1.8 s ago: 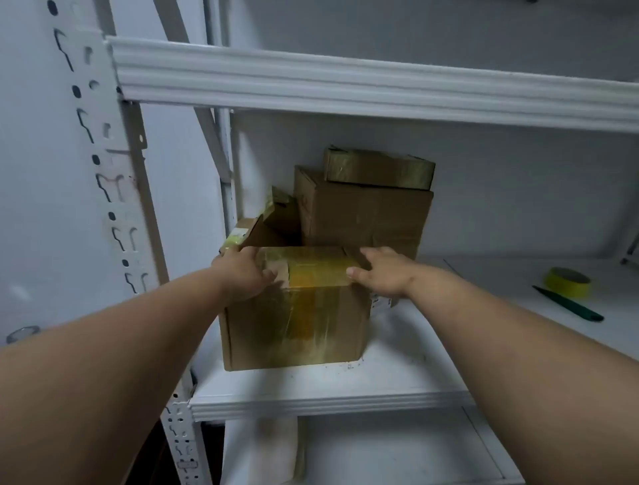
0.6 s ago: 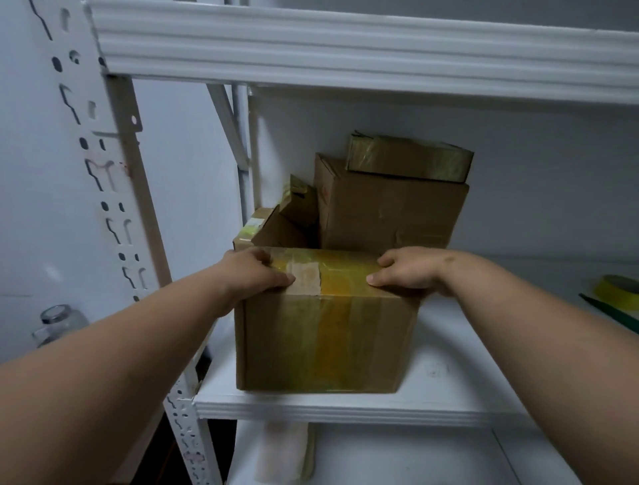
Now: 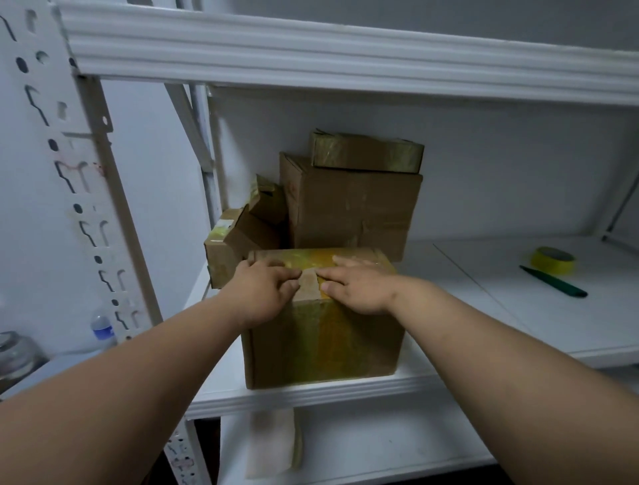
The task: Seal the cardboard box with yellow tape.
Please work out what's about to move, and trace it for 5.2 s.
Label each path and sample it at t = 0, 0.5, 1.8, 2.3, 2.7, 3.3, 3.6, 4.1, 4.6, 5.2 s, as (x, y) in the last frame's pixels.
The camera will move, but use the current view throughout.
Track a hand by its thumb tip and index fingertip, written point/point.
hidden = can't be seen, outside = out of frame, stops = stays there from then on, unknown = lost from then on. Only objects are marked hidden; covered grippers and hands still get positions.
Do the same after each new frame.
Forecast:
yellow tape roll: (552, 261) (552, 261) (552, 261) (552, 261) (550, 260) (515, 278) (453, 291) (433, 297) (472, 290) (363, 256)
green utility knife: (555, 282) (555, 282) (555, 282) (555, 282) (544, 276) (463, 276) (412, 287) (412, 285) (426, 323) hidden
left hand: (299, 275)/(302, 267) (300, 277)/(304, 272) (567, 278)/(543, 271) (550, 268)/(537, 259) (576, 291)/(567, 287) (476, 289)/(463, 276) (419, 303)/(409, 290) (427, 297)/(415, 281) (465, 287)/(452, 264) (330, 219)/(337, 242)
right hand: (318, 281)/(314, 264) (319, 281)/(306, 269) (623, 302)/(610, 286) (600, 280)/(592, 265) (576, 271)/(552, 252) (532, 277)/(513, 262) (471, 290)/(456, 277) (451, 298)/(443, 286) (482, 286)/(494, 291) (377, 257)/(373, 256)

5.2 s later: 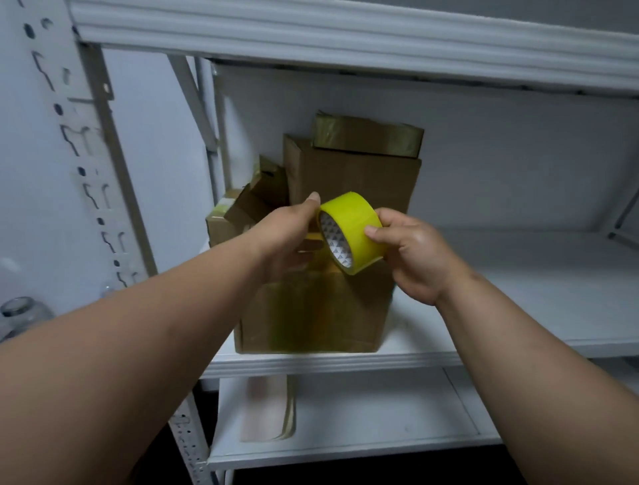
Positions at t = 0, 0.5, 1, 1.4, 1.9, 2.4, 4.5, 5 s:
yellow tape roll: (351, 233) (323, 216) (305, 214) (298, 212) (287, 200) (313, 167) hidden (276, 295)
left hand: (320, 195)/(328, 219) (282, 197)/(294, 181) (272, 206)/(288, 198) (256, 208)/(268, 202) (251, 196)/(253, 201) (267, 183)/(269, 185) (284, 216)/(294, 217) (288, 220)/(296, 225)
right hand: (362, 232)/(357, 229) (334, 226)/(323, 216) (323, 225)/(304, 214) (325, 211)/(298, 197) (307, 189)/(297, 165) (314, 175)/(325, 133) unknown

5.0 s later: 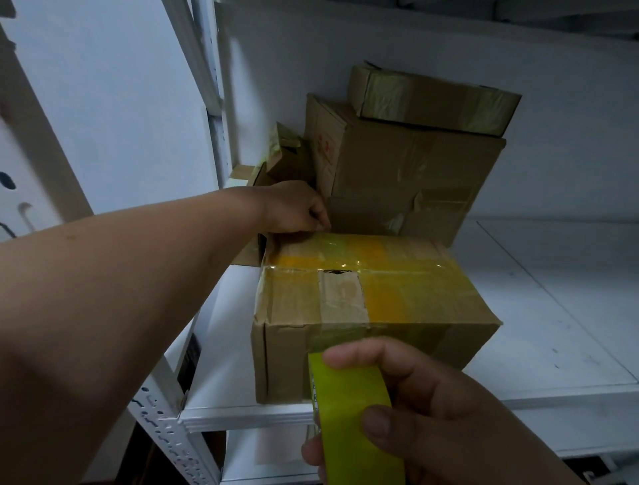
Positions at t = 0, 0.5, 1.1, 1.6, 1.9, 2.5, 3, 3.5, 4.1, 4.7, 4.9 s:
taped cardboard box: (367, 312) (367, 312) (367, 312) (367, 312) (367, 312) (367, 312) (367, 312) (368, 304) (363, 319) (351, 313) (346, 310)
yellow tape roll: (354, 420) (355, 440) (344, 427) (345, 427) (344, 423) (335, 424) (340, 410) (344, 365) (340, 256) (345, 324) (366, 353)
left hand: (325, 223)/(334, 228) (316, 215)/(321, 223) (324, 273)/(326, 240) (335, 312)/(341, 266) (335, 339)/(358, 286) (332, 257)/(327, 223) (332, 307)/(334, 239) (305, 286)/(315, 253) (304, 300)/(305, 225) (292, 301)/(271, 225) (296, 303)/(280, 226)
right hand: (364, 413)/(329, 356) (345, 451)/(318, 379) (343, 421)/(309, 360) (343, 422)/(317, 362) (345, 413)/(327, 358) (343, 423)/(318, 408) (364, 408)/(323, 400) (357, 357)/(327, 361) (352, 239)/(326, 254) (334, 294)/(330, 304) (364, 352)/(338, 329)

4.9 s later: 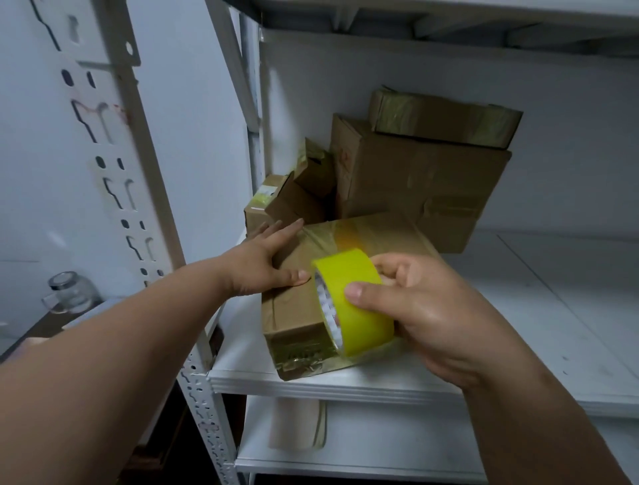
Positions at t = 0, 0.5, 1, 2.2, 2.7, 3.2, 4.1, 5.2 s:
taped cardboard box: (351, 292) (356, 289) (348, 289) (354, 294) (342, 289) (335, 286) (339, 277) (336, 285)
yellow tape roll: (352, 302) (358, 332) (348, 362) (345, 241) (315, 208) (353, 257) (344, 322) (326, 242)
left hand: (308, 279)/(300, 220) (307, 276)/(301, 230) (302, 270)/(305, 240) (303, 250)/(323, 228) (304, 303)/(299, 213) (314, 286)/(297, 215) (310, 286)/(308, 224) (305, 304)/(298, 230)
right hand: (349, 296)/(334, 287) (342, 305)/(337, 300) (339, 337)/(339, 348) (345, 236)/(336, 236) (315, 179)/(303, 205) (352, 238)/(344, 251) (356, 303)/(340, 326) (330, 214)/(322, 241)

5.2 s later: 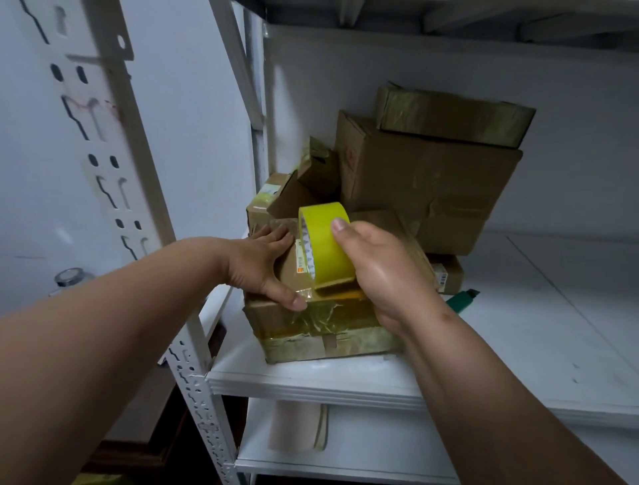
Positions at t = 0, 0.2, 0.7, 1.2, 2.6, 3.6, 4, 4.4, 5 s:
taped cardboard box: (337, 288) (338, 287) (349, 291) (348, 294) (337, 291) (352, 282) (355, 286) (355, 287) (348, 284)
yellow tape roll: (326, 244) (337, 277) (352, 355) (349, 351) (334, 205) (363, 329) (359, 338) (363, 335) (359, 331)
left hand: (304, 308)/(299, 230) (303, 307)/(299, 234) (317, 309)/(308, 245) (315, 309)/(324, 249) (325, 291)/(307, 225) (327, 292)/(312, 226) (340, 267)/(334, 224) (352, 260)/(354, 233) (341, 273)/(338, 230)
right hand: (330, 215)/(323, 243) (334, 253)/(322, 258) (352, 335)/(343, 328) (351, 335)/(332, 349) (332, 189)/(333, 201) (367, 307)/(354, 306) (362, 333)/(341, 330) (364, 315)/(343, 313) (345, 259)/(338, 227)

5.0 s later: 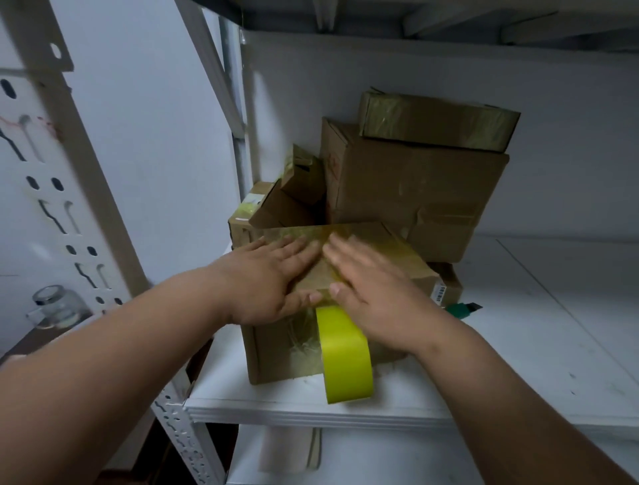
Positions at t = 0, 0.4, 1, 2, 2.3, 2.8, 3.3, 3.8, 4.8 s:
taped cardboard box: (337, 300) (337, 300) (337, 300) (337, 300) (337, 300) (338, 301) (346, 309) (330, 316) (318, 314)
yellow tape roll: (344, 353) (344, 353) (344, 353) (344, 353) (344, 353) (344, 353) (362, 244) (331, 233) (348, 352)
left hand: (323, 292)/(320, 243) (317, 307)/(309, 256) (304, 251)/(302, 224) (310, 296)/(316, 257) (313, 300)/(313, 271) (305, 283)/(309, 258) (313, 235)/(295, 251) (293, 262)/(280, 237) (309, 350)/(287, 265)
right hand: (327, 277)/(320, 241) (317, 292)/(316, 269) (299, 255)/(300, 223) (329, 292)/(315, 255) (335, 294)/(317, 259) (378, 375)/(369, 313) (328, 274)/(337, 272) (308, 253)/(318, 258) (342, 328)/(324, 324)

